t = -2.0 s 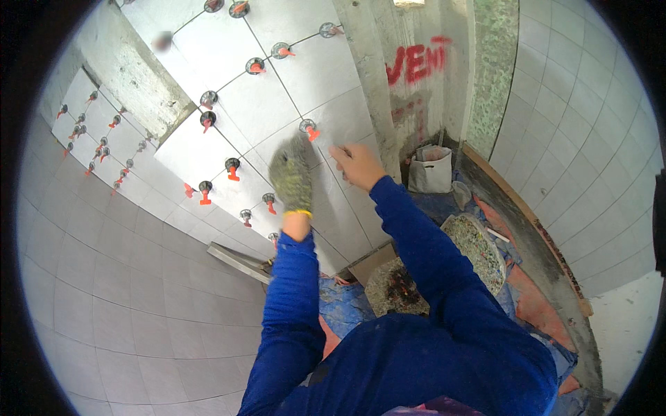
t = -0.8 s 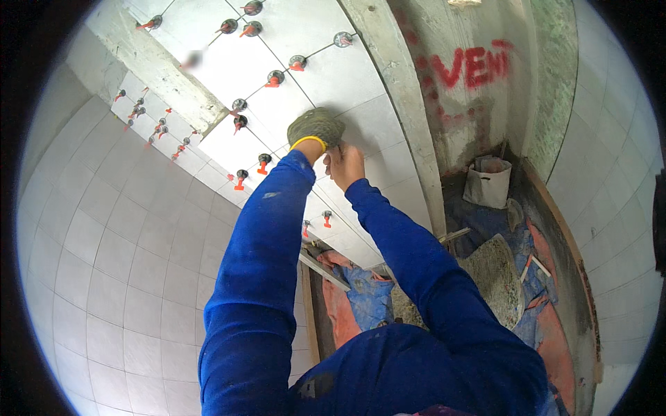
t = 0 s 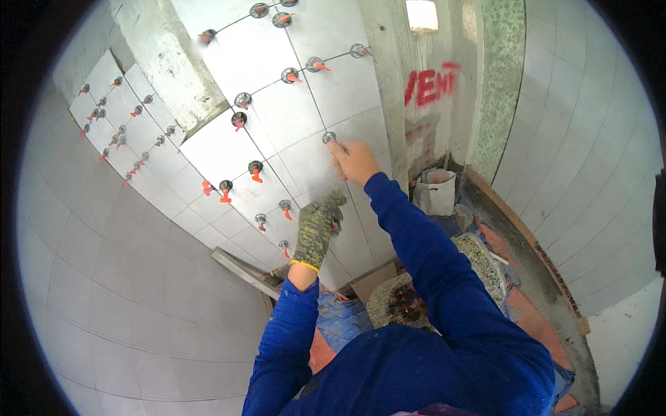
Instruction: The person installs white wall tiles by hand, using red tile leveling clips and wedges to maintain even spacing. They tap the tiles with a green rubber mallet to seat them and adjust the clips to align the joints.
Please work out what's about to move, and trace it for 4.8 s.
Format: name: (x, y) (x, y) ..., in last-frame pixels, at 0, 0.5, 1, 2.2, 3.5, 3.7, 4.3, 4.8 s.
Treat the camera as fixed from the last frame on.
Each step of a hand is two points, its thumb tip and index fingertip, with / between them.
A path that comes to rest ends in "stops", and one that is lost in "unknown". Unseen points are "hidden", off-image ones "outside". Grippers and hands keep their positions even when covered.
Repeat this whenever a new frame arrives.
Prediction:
left hand: (333, 197)/(343, 203) (337, 190)/(348, 199) (332, 139)/(338, 146) (330, 148)/(335, 152) (326, 152)/(330, 140) (337, 156)/(331, 133) (338, 264)/(345, 258) (289, 324)/(298, 322)
right hand: (330, 144)/(335, 158) (337, 139)/(340, 158) (338, 132)/(332, 141) (331, 132)/(326, 142) (328, 152)/(337, 155) (332, 149)/(340, 154) (340, 141)/(341, 157) (343, 140)/(339, 151)

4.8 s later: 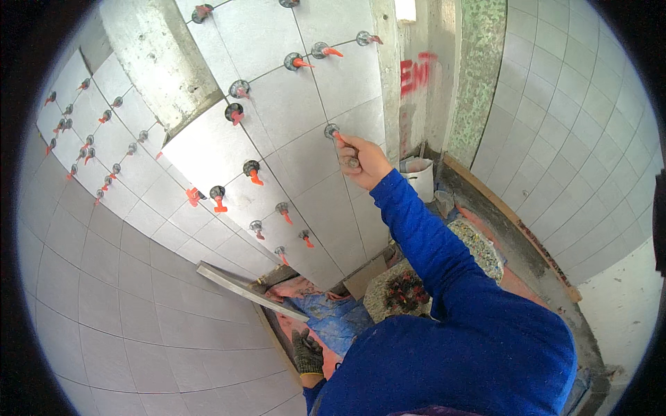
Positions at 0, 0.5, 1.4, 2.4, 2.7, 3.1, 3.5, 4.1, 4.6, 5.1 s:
left hand: (294, 333)/(303, 329) (292, 339)/(302, 340) (421, 273)/(425, 269) (383, 228)/(362, 203) (354, 143)/(315, 124) (360, 137)/(348, 108) (368, 197)/(361, 171) (324, 243)/(314, 230) (274, 226)/(248, 203) (335, 373)/(334, 371)
right hand: (344, 133)/(340, 144) (334, 134)/(342, 147) (442, 267)/(429, 272) (475, 348)/(480, 348) (489, 312)/(489, 312) (489, 326)/(490, 327) (487, 323)/(487, 325) (497, 298)/(499, 301) (492, 287)/(493, 292) (497, 293)/(497, 299)

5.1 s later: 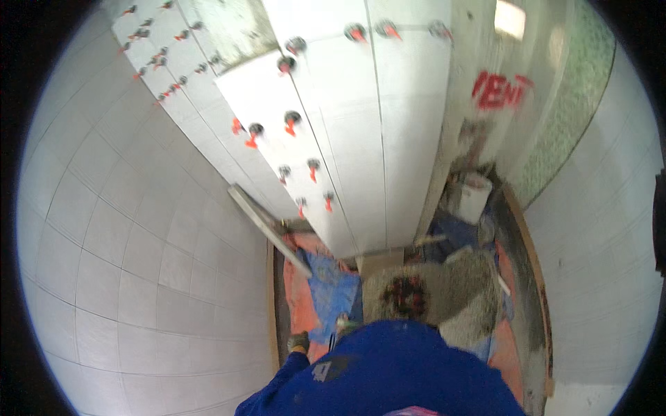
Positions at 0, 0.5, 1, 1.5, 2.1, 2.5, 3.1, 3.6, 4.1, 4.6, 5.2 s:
left hand: (303, 334)/(304, 331) (303, 339)/(305, 337) (289, 342)/(292, 340) (272, 301)/(275, 301) (276, 378)/(280, 376) (265, 401)/(270, 397) (267, 392)/(268, 389) (269, 378)/(275, 375) (280, 362)/(285, 361) (276, 374)/(275, 374) (289, 325)/(291, 321)
right hand: (485, 342)/(481, 348) (528, 274)/(527, 276) (323, 390)/(323, 368) (253, 397)/(243, 391) outside outside outside outside outside (426, 400)/(427, 400) (402, 386)/(406, 384)

